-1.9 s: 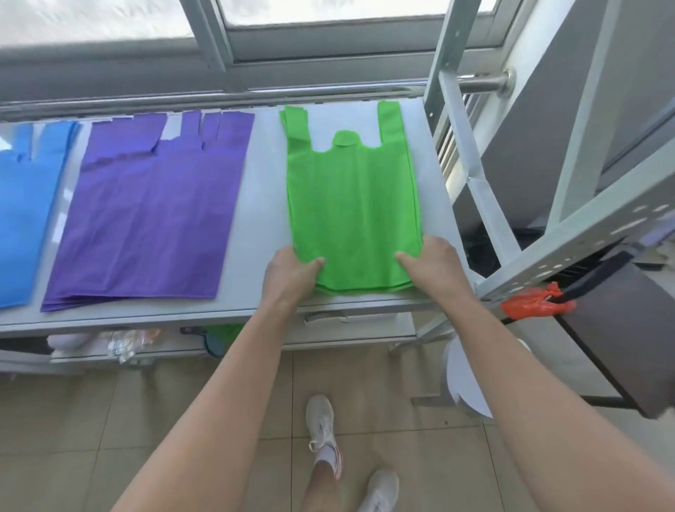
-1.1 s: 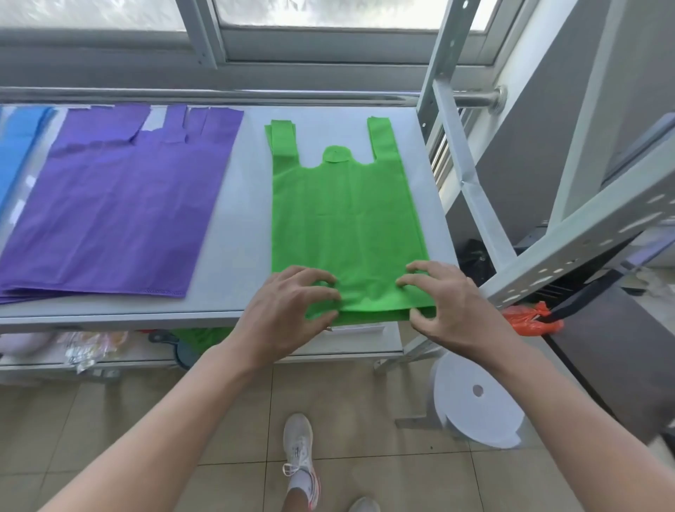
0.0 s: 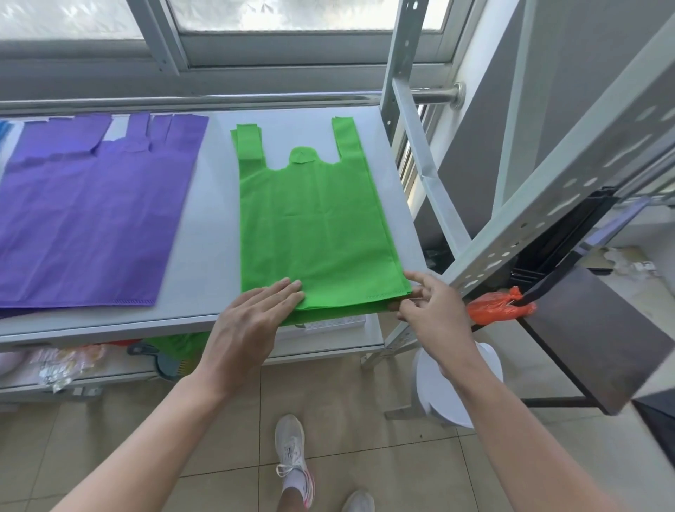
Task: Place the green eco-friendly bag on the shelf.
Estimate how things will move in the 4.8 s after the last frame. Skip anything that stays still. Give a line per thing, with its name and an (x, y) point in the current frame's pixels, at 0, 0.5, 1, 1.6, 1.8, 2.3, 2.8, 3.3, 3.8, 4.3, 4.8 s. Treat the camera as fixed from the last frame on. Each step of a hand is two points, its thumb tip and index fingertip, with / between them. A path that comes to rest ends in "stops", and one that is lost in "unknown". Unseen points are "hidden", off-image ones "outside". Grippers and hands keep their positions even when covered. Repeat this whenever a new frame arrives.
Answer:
left hand: (265, 314)/(298, 291) (261, 319)/(307, 286) (245, 321)/(270, 281) (265, 273)/(261, 275) (258, 279)/(261, 275) (267, 290)/(261, 283) (267, 294)/(242, 280) (307, 304)/(310, 293) (295, 274)/(292, 286) (261, 311)/(243, 269) (270, 275)/(262, 289)
right hand: (404, 302)/(401, 271) (417, 283)/(405, 271) (408, 283)/(406, 276) (401, 273)/(395, 263) (389, 270)/(390, 271) (381, 281)/(374, 278) (382, 280)/(389, 263) (394, 280)/(399, 266) (418, 270)/(402, 291) (378, 279)/(374, 273) (380, 280)/(374, 277)

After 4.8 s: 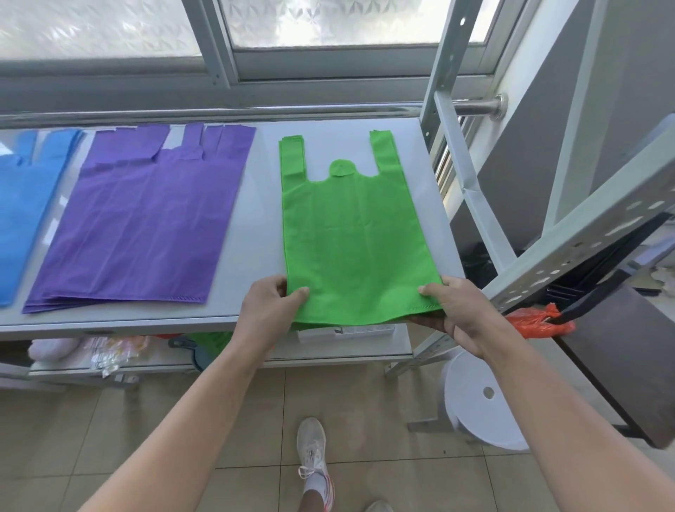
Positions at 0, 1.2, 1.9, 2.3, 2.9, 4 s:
left hand: (314, 281)/(304, 293) (304, 293)/(289, 266) (303, 289)/(286, 262) (315, 299)/(309, 284) (322, 172)/(283, 160) (314, 139)/(304, 133)
right hand: (419, 290)/(412, 287) (437, 287)/(438, 280) (433, 289)/(438, 277) (433, 295)/(427, 278) (392, 179)/(424, 163) (388, 154)/(395, 148)

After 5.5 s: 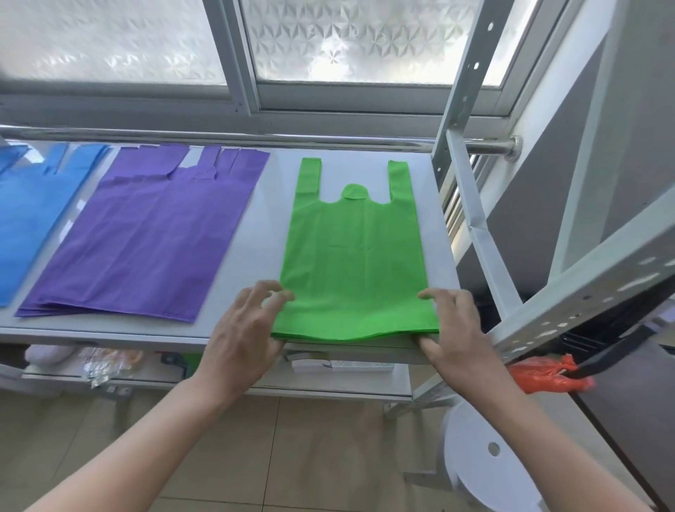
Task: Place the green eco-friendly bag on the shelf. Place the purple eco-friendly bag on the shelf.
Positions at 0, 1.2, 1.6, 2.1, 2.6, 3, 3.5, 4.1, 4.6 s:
stack of green fabric bags: (355, 262) (366, 239) stops
stack of purple fabric bags: (148, 238) (148, 238) (148, 238) (128, 232) (171, 269) (214, 277) stops
left hand: (280, 338)/(289, 299) (238, 304)/(223, 282) (72, 296)/(68, 285) (73, 269)/(76, 262) (92, 287)/(73, 260) (175, 210)/(150, 195) (181, 197)/(158, 195) (175, 198)/(172, 183) (167, 192)/(169, 203)
right hand: (423, 340)/(417, 300) (369, 303)/(384, 284) (212, 304)/(245, 275) (146, 267)/(186, 259) (220, 296)/(236, 282) (272, 222)/(281, 224) (277, 203)/(288, 196) (263, 207)/(277, 207) (259, 199)/(279, 189)

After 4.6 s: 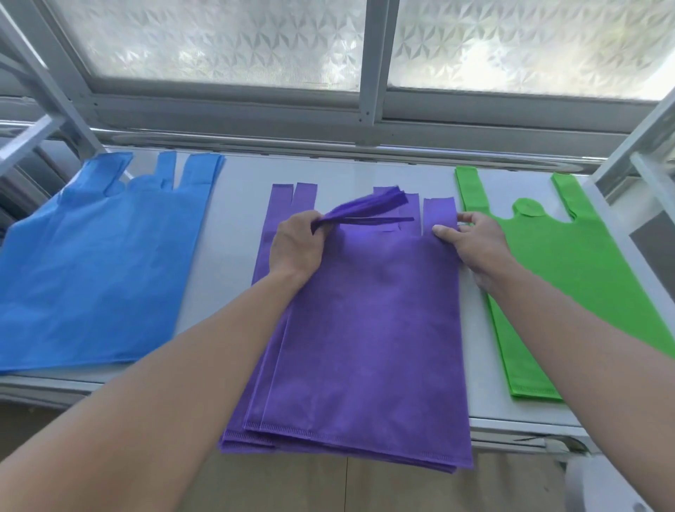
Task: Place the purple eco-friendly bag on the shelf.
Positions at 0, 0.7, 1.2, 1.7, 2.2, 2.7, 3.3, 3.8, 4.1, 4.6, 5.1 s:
stack of purple fabric bags: (364, 322) (346, 322) (350, 328) (350, 327) (345, 339) (354, 340) (355, 347) (360, 338) (363, 328) (368, 316) (353, 260)
left hand: (328, 220)/(328, 232) (282, 217)/(281, 234) (310, 237)/(278, 223) (301, 219)/(293, 215) (298, 242)/(287, 234) (304, 249)/(317, 226) (301, 295)/(315, 297) (303, 278)/(331, 271) (314, 264)/(339, 246) (284, 244)/(317, 234) (249, 215)/(255, 172)
right hand: (430, 230)/(446, 217) (401, 230)/(414, 212) (377, 240)/(406, 233) (389, 233)/(398, 226) (391, 246)/(405, 237) (380, 235)/(391, 240) (402, 303)/(429, 298) (423, 291)/(432, 308) (424, 222)/(410, 247) (424, 243)/(389, 260) (427, 224)/(411, 175)

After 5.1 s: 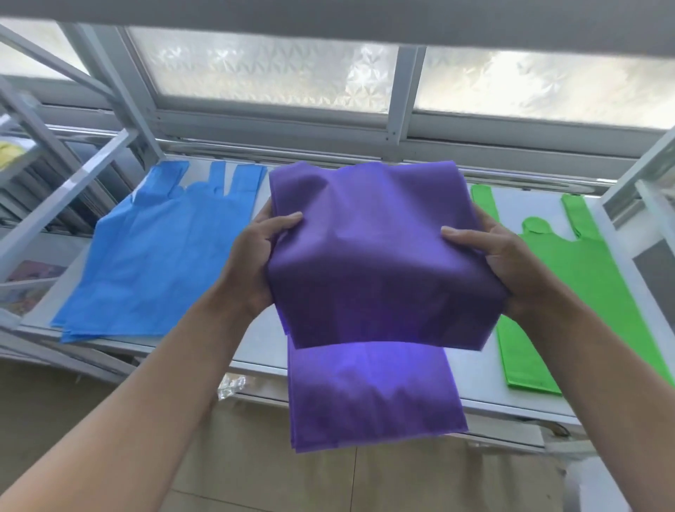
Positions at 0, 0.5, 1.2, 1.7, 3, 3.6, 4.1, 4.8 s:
stack of purple fabric bags: (380, 264) (367, 328) (361, 325) (363, 325) (358, 319) (358, 297) (364, 277) (362, 275)
left hand: (303, 225)/(309, 193) (310, 278)/(307, 262) (310, 233)/(298, 238) (318, 225)/(313, 230) (280, 343)/(271, 343) (298, 344)/(301, 351) (301, 324)/(281, 306) (297, 294)/(308, 288)
right hand: (441, 239)/(430, 200) (412, 277)/(400, 262) (385, 230)/(387, 236) (373, 224)/(373, 228) (438, 368)/(443, 336) (423, 385)/(433, 348) (430, 364)/(436, 314) (437, 312)/(429, 301)

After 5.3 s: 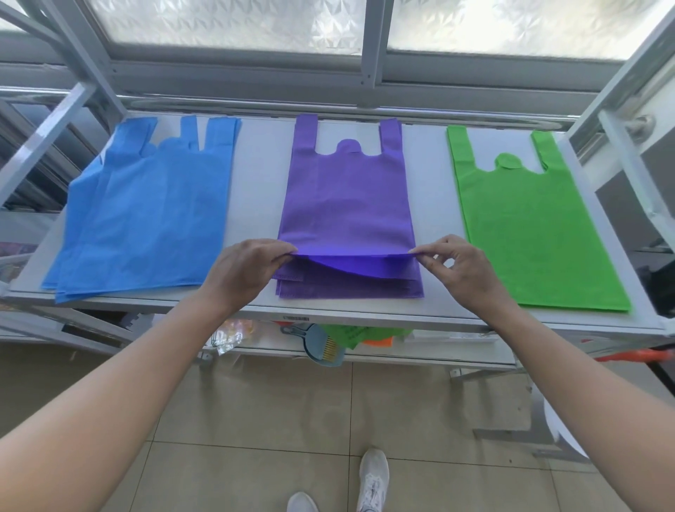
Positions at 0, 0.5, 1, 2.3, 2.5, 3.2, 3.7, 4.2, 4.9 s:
left hand: (291, 249)/(292, 251) (282, 279)/(285, 252) (281, 247)/(287, 237) (294, 279)/(294, 266) (319, 287)/(301, 264) (284, 220)/(292, 235) (296, 237)/(301, 243) (300, 258)/(290, 250) (341, 279)/(348, 272)
right hand: (418, 259)/(409, 253) (425, 286)/(413, 277) (417, 268)/(407, 253) (402, 286)/(401, 268) (407, 269)/(395, 265) (408, 249)/(412, 253) (404, 259)/(406, 255) (411, 262)/(411, 263) (391, 302)/(400, 266)

